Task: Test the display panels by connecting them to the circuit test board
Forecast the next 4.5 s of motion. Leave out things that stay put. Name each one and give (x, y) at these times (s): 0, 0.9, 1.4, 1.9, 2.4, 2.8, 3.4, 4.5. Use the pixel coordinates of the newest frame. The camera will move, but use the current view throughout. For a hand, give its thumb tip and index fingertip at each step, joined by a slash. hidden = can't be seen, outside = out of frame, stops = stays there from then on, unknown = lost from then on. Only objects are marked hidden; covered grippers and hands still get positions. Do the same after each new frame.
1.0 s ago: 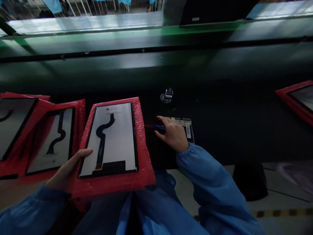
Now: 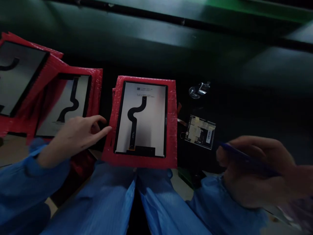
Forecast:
blue pen: (249, 161) (171, 157) (186, 154) (206, 127) (205, 146) (205, 146) (198, 147) (199, 147)
blue pen cap: hidden hidden hidden (132, 120) (141, 120) (146, 121) (149, 124) (147, 122)
orange test flex cable: (181, 116) (181, 116) (181, 116) (181, 114) (170, 127) (174, 125) stops
left hand: (109, 133)/(106, 128) (149, 99)/(139, 108) (146, 101)/(143, 102) (142, 112)/(147, 125) (160, 128)/(161, 128) (169, 123)/(165, 128) (170, 125)/(167, 129) (168, 124)/(166, 128)
right hand: (307, 159)/(225, 140) (139, 139)/(148, 150) (166, 131)/(173, 137) (183, 114)/(180, 117) (169, 125)/(167, 130) (172, 123)/(170, 128) stops

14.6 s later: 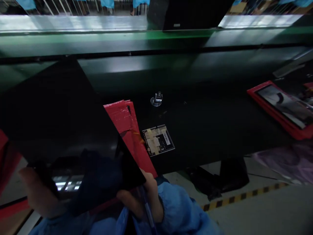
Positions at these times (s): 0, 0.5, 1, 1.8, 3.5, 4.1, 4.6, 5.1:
display panel with black flex cable: hidden (103, 145) (110, 145) (120, 138) (115, 146) (119, 148) (116, 146) (117, 146)
blue pen: hidden (172, 139) (169, 137) (171, 136) (142, 107) (129, 148) (114, 136) (95, 120)
clear protective film: hidden hidden hidden hidden (111, 147) (101, 149) hidden hidden

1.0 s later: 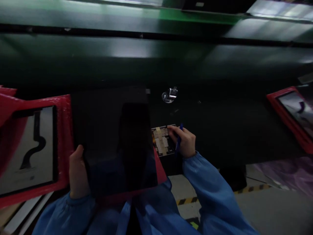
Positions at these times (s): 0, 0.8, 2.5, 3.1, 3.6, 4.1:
display panel with black flex cable: (115, 140) (126, 133) (123, 144) (128, 146) (124, 144) (125, 144)
blue pen: (179, 138) (183, 138) (159, 104) (152, 162) (137, 148) (116, 128)
clear protective film: hidden hidden (120, 147) (113, 156) hidden hidden
left hand: (84, 143)/(105, 136) (81, 145)/(100, 138) (91, 155)/(97, 151) (95, 156)/(104, 149) (93, 152)/(94, 154) (93, 149)/(102, 139)
right hand: (170, 130)/(167, 127) (172, 129)/(172, 126) (135, 93)/(145, 98) (128, 195)/(148, 196) unknown

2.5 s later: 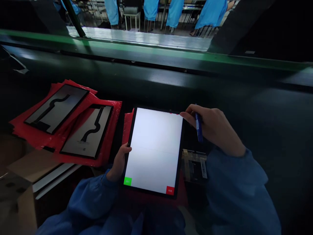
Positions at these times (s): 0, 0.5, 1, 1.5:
blue pen: (199, 127) (195, 166) (189, 149) (184, 129)
left hand: (132, 148)/(135, 147) (134, 150)/(141, 147) (133, 146)/(133, 149) (133, 144)/(141, 140)
right hand: (179, 113)/(185, 119) (172, 183)/(185, 193) unknown

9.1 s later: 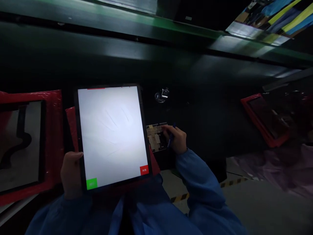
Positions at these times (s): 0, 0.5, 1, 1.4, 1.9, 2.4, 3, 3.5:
display panel with black flex cable: hidden hidden (83, 82) (102, 156) (109, 148) (109, 151) stops
blue pen: (171, 136) (168, 135) (177, 144) (162, 114) (173, 120) (150, 139) (149, 144) (156, 133)
blue pen cap: hidden hidden hidden hidden hidden (107, 143) (111, 142) (66, 156)
orange test flex cable: hidden hidden hidden (144, 140) (151, 136) (132, 140) (131, 141) (135, 131)
right hand: (164, 129)/(160, 127) (162, 127)/(158, 125) (130, 139)/(128, 126) (132, 115)/(141, 95) (149, 121)/(160, 112) (129, 143)/(142, 134) (130, 141)/(145, 135) (137, 128)/(153, 126)

